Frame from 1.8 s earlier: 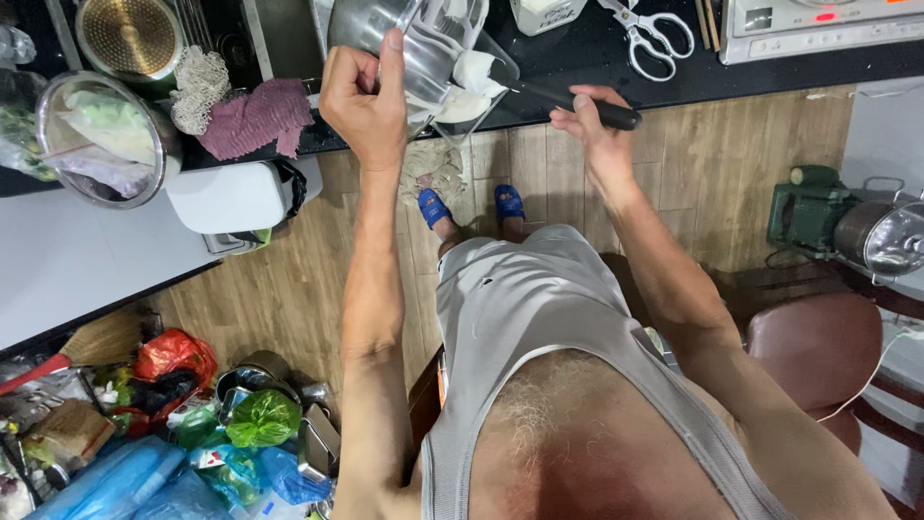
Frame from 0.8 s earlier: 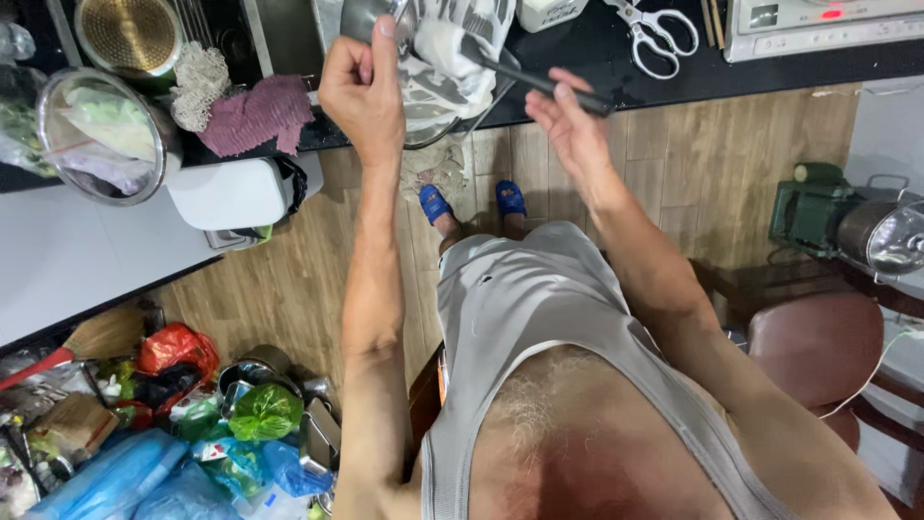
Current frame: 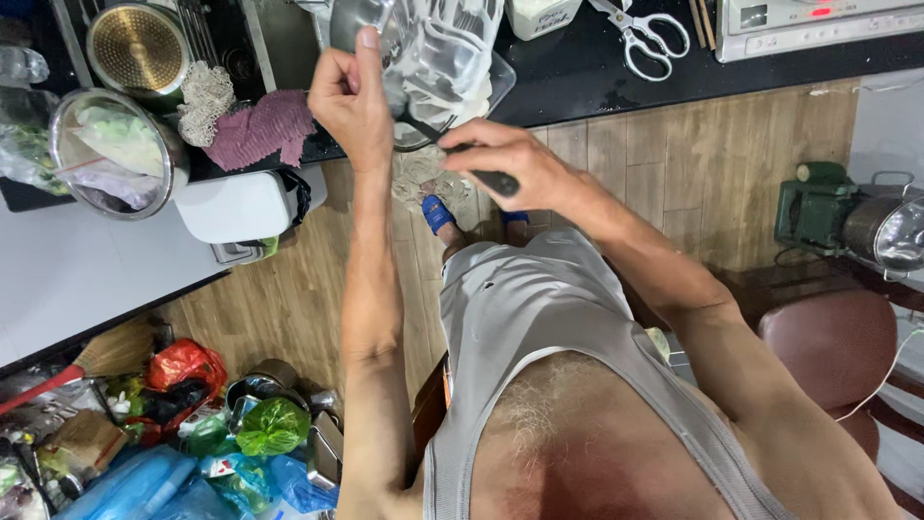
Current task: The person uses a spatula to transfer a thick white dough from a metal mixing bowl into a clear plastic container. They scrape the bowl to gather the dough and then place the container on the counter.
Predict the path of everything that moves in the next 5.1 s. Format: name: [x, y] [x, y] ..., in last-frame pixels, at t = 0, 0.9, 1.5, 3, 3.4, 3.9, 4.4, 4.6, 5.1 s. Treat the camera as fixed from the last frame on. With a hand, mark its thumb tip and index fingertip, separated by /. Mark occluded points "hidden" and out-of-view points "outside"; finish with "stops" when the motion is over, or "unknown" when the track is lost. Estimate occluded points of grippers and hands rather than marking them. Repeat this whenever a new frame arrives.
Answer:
metal mixing bowl: [422, 55] [425, 60] [417, 57] [414, 51] [409, 52] [417, 48] [421, 29] stops
black-handled spatula: [449, 146] [445, 110] [457, 76] [498, 74] [541, 48] [479, 68] [476, 70] [475, 83] [519, 119]
left hand: [366, 38]/[364, 87] [340, 41]/[347, 94] [340, 42]/[346, 94] [354, 34]/[355, 90] [345, 35]/[350, 90] [358, 29]/[357, 85] [392, 33]/[379, 86] [389, 36]/[377, 86] [399, 30]/[382, 79]
right hand: [464, 170]/[449, 162] [465, 150]/[448, 136] [481, 116]/[463, 102] [526, 81]/[514, 68] [562, 57]/[553, 40] [508, 107]/[491, 92] [484, 88]/[465, 77] [494, 106]/[476, 96] [539, 137]/[520, 122]

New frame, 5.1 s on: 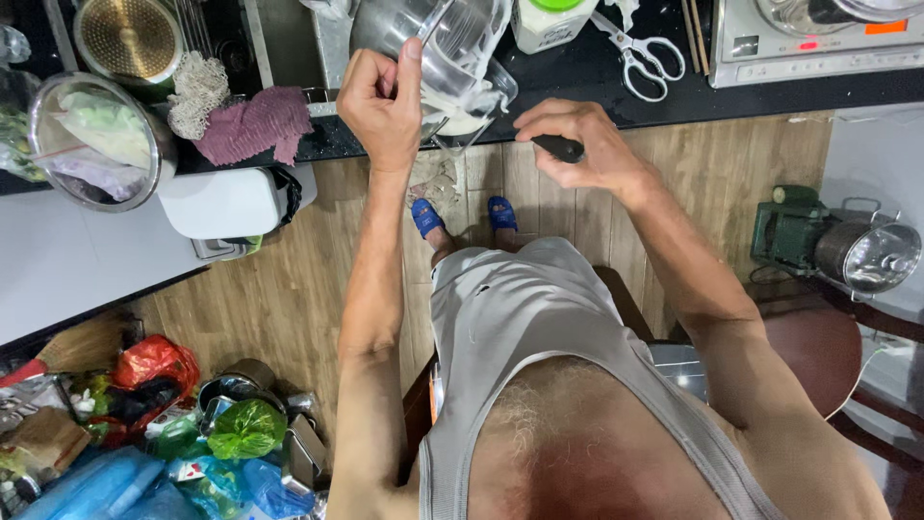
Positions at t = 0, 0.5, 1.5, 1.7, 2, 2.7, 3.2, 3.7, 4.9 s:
metal mixing bowl: [432, 43] [424, 54] [410, 64] [417, 65] [423, 57] [419, 62] [411, 61] [422, 56] [420, 54]
black-handled spatula: [523, 134] [550, 94] [535, 109] [517, 95] [498, 93] [492, 105] [453, 168] [444, 168] [490, 131]
left hand: [411, 40]/[390, 87] [391, 41]/[375, 90] [373, 49]/[363, 100] [381, 50]/[370, 101] [401, 54]/[384, 104] [366, 46]/[365, 94] [343, 52]/[350, 100] [353, 45]/[356, 94] [395, 53]/[378, 101]
right hand: [542, 153]/[524, 138] [576, 98]/[565, 89] [546, 96]/[548, 101] [512, 88]/[522, 95] [486, 89]/[506, 93] [522, 112]/[506, 101] [471, 196]/[459, 183] [467, 195]/[455, 178] [502, 150]/[487, 136]

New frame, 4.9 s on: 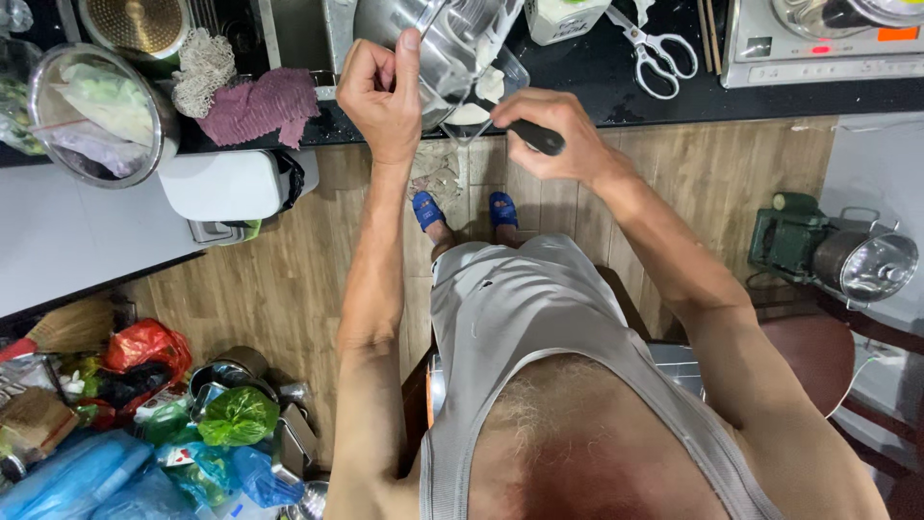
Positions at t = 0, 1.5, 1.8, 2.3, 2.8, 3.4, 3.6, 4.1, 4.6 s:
black-handled spatula: [502, 118] [549, 97] [565, 41] [560, 42] [540, 107] [552, 93] [544, 86] [565, 88] [555, 56]
left hand: [410, 34]/[391, 83] [422, 35]/[404, 82] [412, 27]/[391, 75] [407, 26]/[388, 77] [403, 18]/[384, 71] [397, 20]/[381, 74] [405, 25]/[386, 78] stops
right hand: [513, 139]/[499, 124] [559, 95]/[559, 99] [564, 61]/[572, 46] [571, 60]/[571, 47] [565, 119]/[562, 106] [572, 87]/[570, 87] [560, 79]/[559, 81] [588, 90]/[586, 89] [556, 57]/[556, 48]

